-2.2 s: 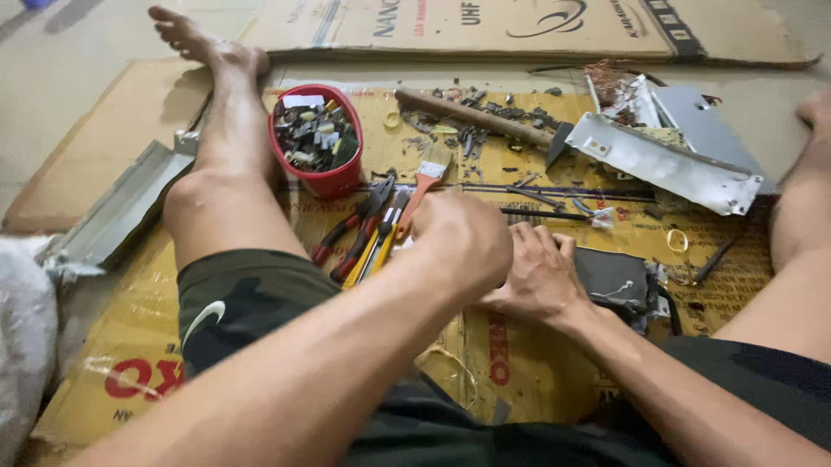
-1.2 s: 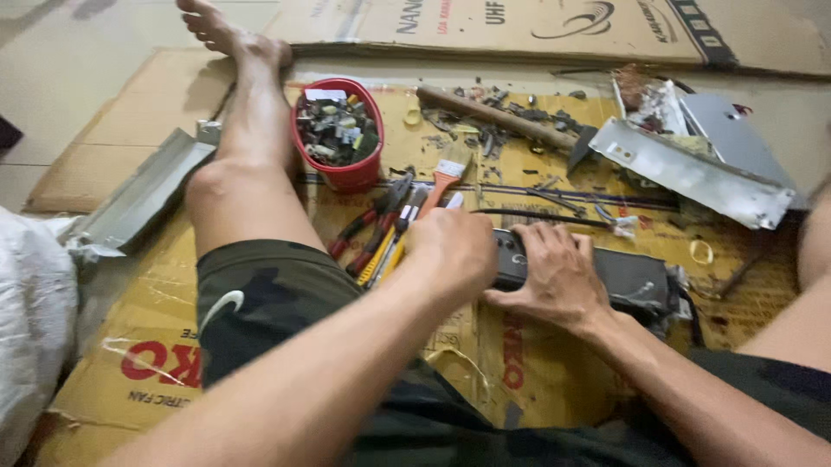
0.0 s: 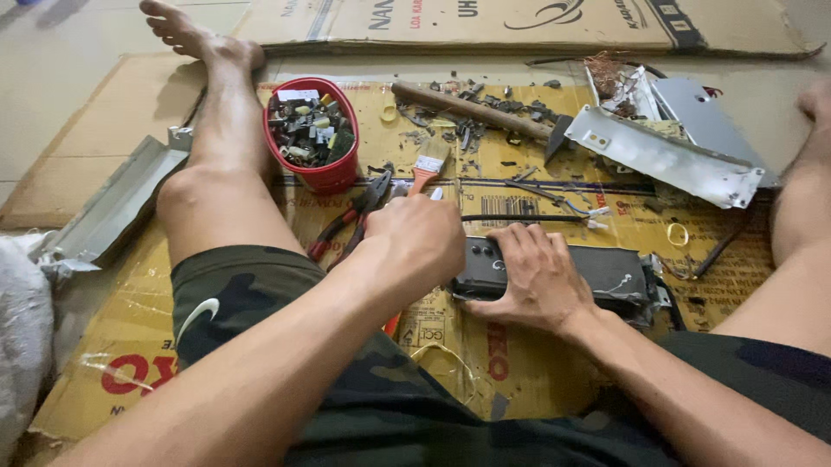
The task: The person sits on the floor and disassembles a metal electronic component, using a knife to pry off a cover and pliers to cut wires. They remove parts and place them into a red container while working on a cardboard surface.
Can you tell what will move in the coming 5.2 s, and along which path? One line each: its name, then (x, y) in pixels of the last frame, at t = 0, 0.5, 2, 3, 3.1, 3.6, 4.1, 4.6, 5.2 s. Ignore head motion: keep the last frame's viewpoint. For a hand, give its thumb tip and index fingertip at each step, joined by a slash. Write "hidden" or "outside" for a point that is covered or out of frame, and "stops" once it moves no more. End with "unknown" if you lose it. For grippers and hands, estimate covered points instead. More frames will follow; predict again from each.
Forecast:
black rectangular electronic unit with cable: (556, 276) (556, 274) (554, 273) (553, 267) (555, 266) (573, 252) (573, 244) (575, 245) (596, 241)
screwdriver with amber-brown handle: hidden hidden hidden hidden hidden (444, 271) (430, 304) stops
left hand: (445, 223)/(439, 236) (470, 210)/(464, 221) (458, 239)/(449, 242) (444, 243)/(438, 249) (447, 244)/(444, 252) (453, 261)/(453, 283) (389, 272)/(369, 247) (361, 230)/(343, 226) (381, 219)/(358, 227)
right hand: (462, 309)/(493, 239) (465, 310)/(495, 242) (462, 309)/(495, 236) (464, 298)/(494, 230) (464, 291)/(498, 225) (488, 275)/(523, 212) (487, 256)/(528, 202) (487, 259)/(528, 203) (517, 260)/(548, 193)

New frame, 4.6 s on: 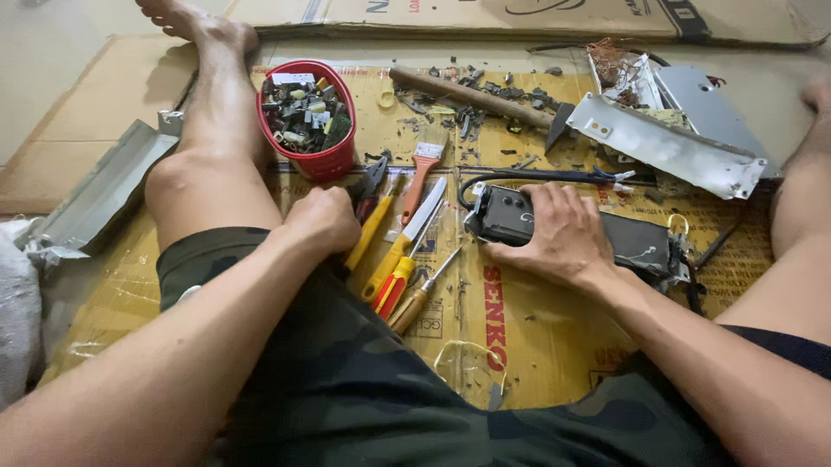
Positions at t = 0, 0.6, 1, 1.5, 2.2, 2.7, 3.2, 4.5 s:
black rectangular electronic unit with cable: (574, 235) (595, 231) stops
pliers with red and black handles: (361, 201) (364, 194) (420, 243) (448, 256) (446, 266) (449, 265) (450, 254) (464, 272)
left hand: (357, 220)/(338, 216) (376, 208)/(353, 217) (416, 284)/(428, 286) (445, 304)/(458, 303) (430, 305)/(447, 294) (447, 304)/(452, 300) (437, 285)/(450, 282) (480, 308)/(483, 311)
right hand: (484, 249)/(526, 193) (515, 250)/(547, 182) (523, 246)/(557, 178) (526, 237)/(559, 176) (527, 250)/(555, 183) (525, 251)/(553, 184) stops

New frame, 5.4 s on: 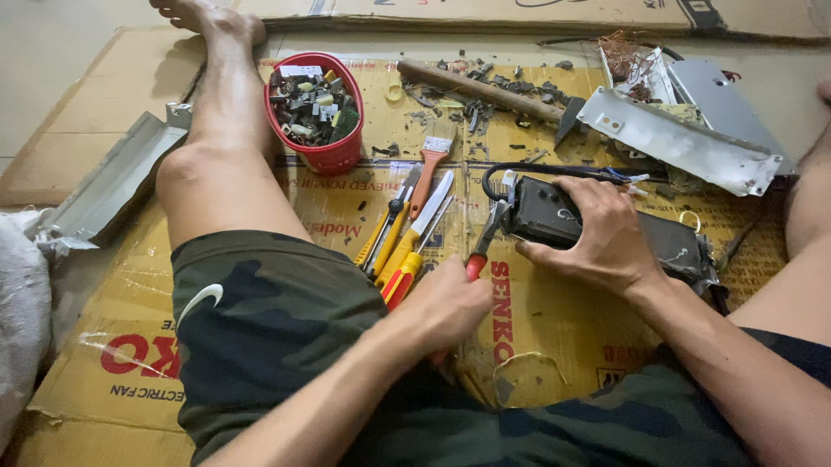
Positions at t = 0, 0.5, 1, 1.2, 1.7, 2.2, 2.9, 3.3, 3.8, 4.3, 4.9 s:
black rectangular electronic unit with cable: (608, 232) (594, 240) (594, 239) (595, 240) (595, 236) (551, 236) (550, 233) (565, 225) (562, 225) (555, 226) (534, 216)
screwdriver with amber-brown handle: (465, 374) (465, 374) (465, 374) (465, 374) (465, 374) (465, 374) (469, 389) (472, 398) (464, 241) (463, 209) (452, 246)
pliers with red and black handles: (475, 263) (462, 268) (467, 274) (469, 273) (380, 202) (357, 198) (364, 205) stops
left hand: (486, 299)/(479, 298) (463, 294)/(446, 286) (484, 318)/(473, 325) (488, 304)/(473, 309) (401, 219)/(384, 228) (398, 233)/(378, 208) (520, 389)/(489, 356) (469, 404)/(454, 376) (466, 248)/(469, 250) (465, 214)/(473, 202) (473, 243)/(456, 251)
right hand: (522, 246)/(552, 181) (508, 261)/(540, 195) (505, 265)/(540, 198) (505, 263)/(538, 198) (517, 261)/(522, 193) (530, 288)/(485, 217) (509, 210)/(621, 189) (527, 216)/(605, 166) (522, 224)/(614, 200) (532, 225)/(599, 198) (513, 230)/(557, 188)

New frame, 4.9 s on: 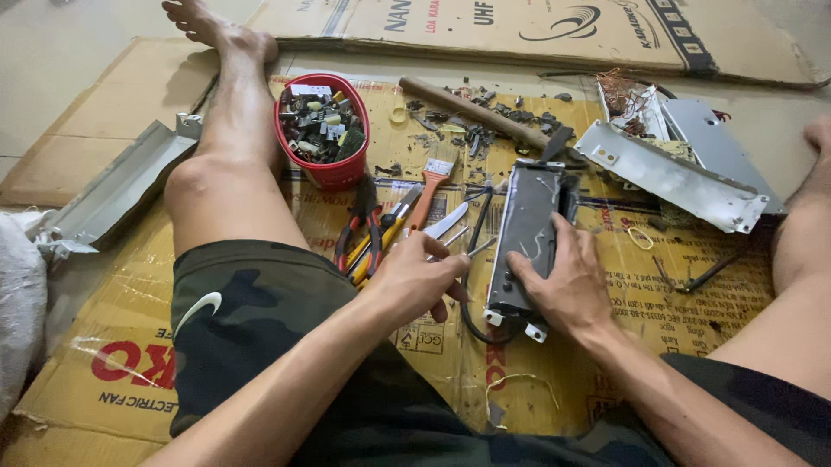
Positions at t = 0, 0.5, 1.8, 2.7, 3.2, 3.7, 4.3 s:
black rectangular electronic unit with cable: (531, 241) (525, 243) (525, 229) (520, 245) (527, 242) (533, 245) (521, 258)
screwdriver with amber-brown handle: (451, 267) (465, 267) hidden hidden hidden hidden (452, 313)
left hand: (471, 265)/(454, 272) (470, 264)/(476, 270) (537, 241)/(503, 260) (464, 311)/(468, 309) (504, 291)/(504, 292) (481, 313)/(476, 311) (463, 324)/(458, 324)

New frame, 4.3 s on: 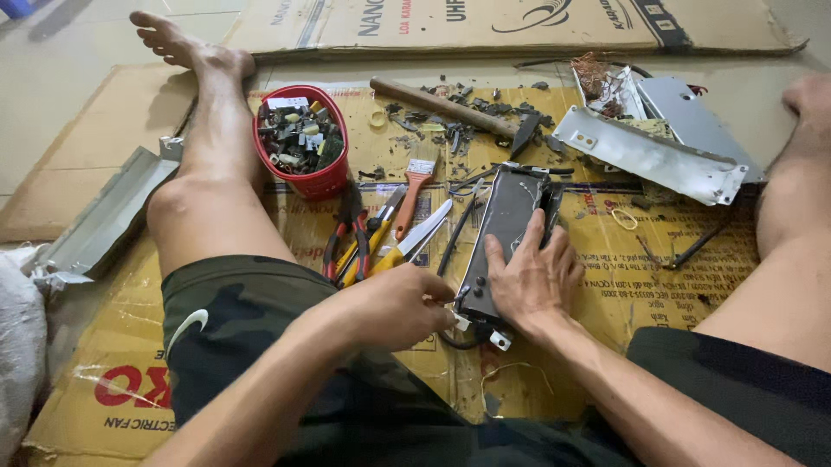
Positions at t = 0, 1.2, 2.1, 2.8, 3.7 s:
screwdriver with amber-brown handle: (441, 307) hidden hidden (423, 283) hidden
left hand: (448, 317)/(446, 317) (484, 319)/(480, 326) (487, 258)/(472, 268) (429, 281)/(438, 272) (458, 290)/(454, 305)

